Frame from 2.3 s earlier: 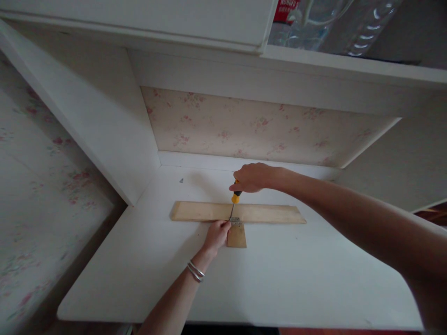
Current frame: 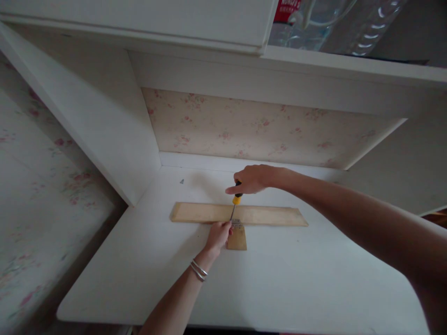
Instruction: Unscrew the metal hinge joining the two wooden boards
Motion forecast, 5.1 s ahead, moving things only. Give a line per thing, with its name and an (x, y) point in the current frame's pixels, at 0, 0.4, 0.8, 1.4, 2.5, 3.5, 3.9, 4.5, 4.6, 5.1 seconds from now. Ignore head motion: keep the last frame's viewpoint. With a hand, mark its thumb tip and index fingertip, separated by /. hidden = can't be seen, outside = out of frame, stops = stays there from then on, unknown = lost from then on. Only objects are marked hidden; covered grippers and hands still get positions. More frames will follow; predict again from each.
right hand: (233, 193)/(241, 188) (231, 194)/(233, 185) (233, 194)/(238, 187) (228, 188)/(243, 187) (238, 194)/(236, 190) (249, 189)/(245, 197) (231, 187)/(241, 184) (249, 188)/(238, 191) (249, 186)/(237, 192) (251, 184)/(237, 191)

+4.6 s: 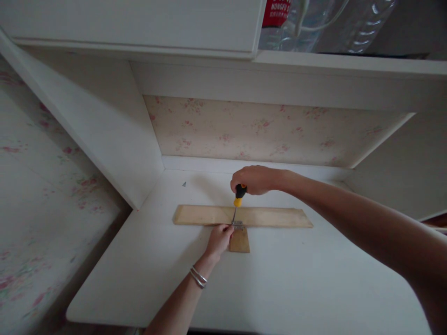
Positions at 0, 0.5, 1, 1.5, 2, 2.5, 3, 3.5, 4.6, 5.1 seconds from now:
yellow and black screwdriver: (237, 202) (235, 198) (286, 209) (295, 236) (287, 240) (286, 240) (284, 238) (282, 241) (282, 228) (260, 209)
small metal screw: (233, 225) hidden hidden hidden hidden hidden hidden hidden hidden (187, 184)
left hand: (234, 226)/(235, 235) (233, 227)/(235, 235) (232, 222)/(235, 225) (237, 221)/(235, 223) (236, 217)/(230, 220) (237, 221)/(240, 222) (237, 220)/(231, 221) (233, 207)/(228, 214) (191, 184)/(188, 188) (226, 225)/(227, 222)
right hand: (249, 187)/(237, 194) (251, 186)/(237, 193) (295, 211)/(293, 201) (311, 241)/(308, 231) (302, 244)/(300, 236) (301, 244)/(299, 236) (300, 243)/(297, 234) (297, 239)/(294, 235) (299, 217)/(295, 214) (279, 188)/(269, 196)

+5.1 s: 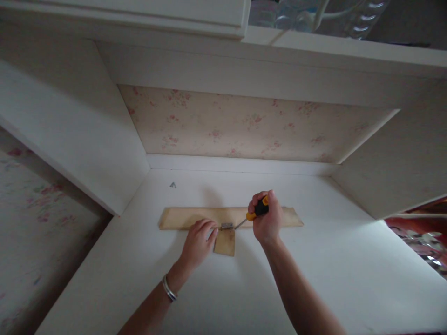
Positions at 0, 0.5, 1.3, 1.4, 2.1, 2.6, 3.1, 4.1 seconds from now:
yellow and black screwdriver: (252, 215) (246, 209) (234, 206) (237, 204) (235, 210) stops
left hand: (216, 230)/(217, 227) (223, 229)/(229, 226) stops
right hand: (272, 192)/(261, 201) (261, 190)/(255, 197) (229, 191)/(235, 193) (235, 189)/(245, 190) (233, 198)/(240, 194) (238, 208)/(234, 194) (231, 198)/(244, 192) (233, 203)/(237, 189)

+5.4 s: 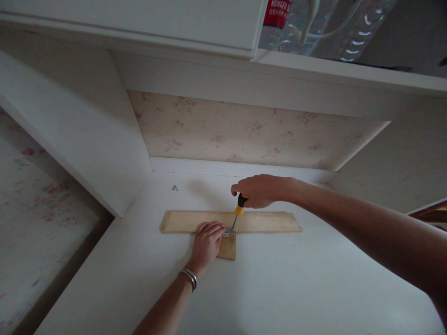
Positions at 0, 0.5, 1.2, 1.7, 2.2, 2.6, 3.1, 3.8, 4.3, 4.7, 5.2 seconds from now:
right hand: (242, 207)/(234, 196) (237, 207)/(245, 195) (237, 206)/(238, 194) (237, 203)/(245, 198) (241, 205)/(235, 197) (241, 207)/(235, 195) (233, 203)/(244, 196) (235, 203)/(242, 194) (237, 204)/(235, 197) (240, 210)/(233, 200) (234, 203)/(241, 195)

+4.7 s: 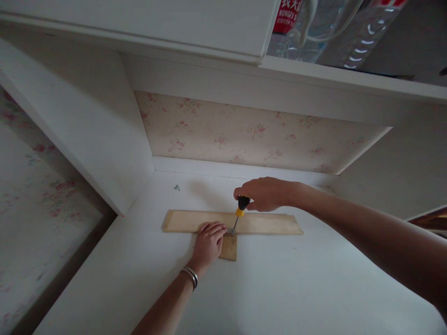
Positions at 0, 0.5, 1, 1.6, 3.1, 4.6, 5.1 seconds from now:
right hand: (243, 210)/(236, 200) (237, 203)/(243, 195) (239, 200)/(245, 197) (237, 202)/(246, 195) (237, 202)/(239, 195) (248, 206)/(231, 196) (242, 207)/(234, 195)

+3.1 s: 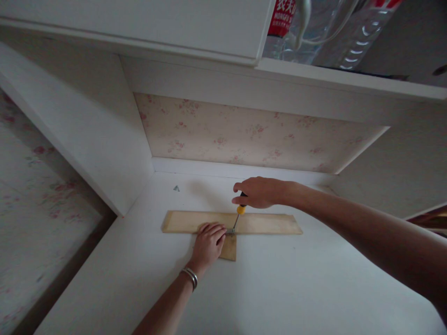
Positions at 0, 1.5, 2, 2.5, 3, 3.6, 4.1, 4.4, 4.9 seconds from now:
yellow and black screwdriver: (240, 209) (238, 208) (239, 209) (240, 211) (242, 213) (251, 211) (277, 211) (282, 226) (271, 236)
left hand: (224, 236)/(230, 231) (224, 236)/(230, 232) (223, 236)/(230, 232) (224, 237)/(231, 232) (227, 238)/(231, 233) (239, 229)/(237, 234) (239, 227)/(235, 231) (239, 220)/(234, 226) (202, 198)/(199, 200)
right hand: (236, 203)/(238, 196) (246, 207)/(230, 197) (240, 208)/(233, 196) (241, 208)/(239, 198) (244, 209)/(239, 201) (260, 205)/(254, 205) (293, 214)/(292, 208) (297, 233)/(298, 230) (284, 248)/(286, 246)

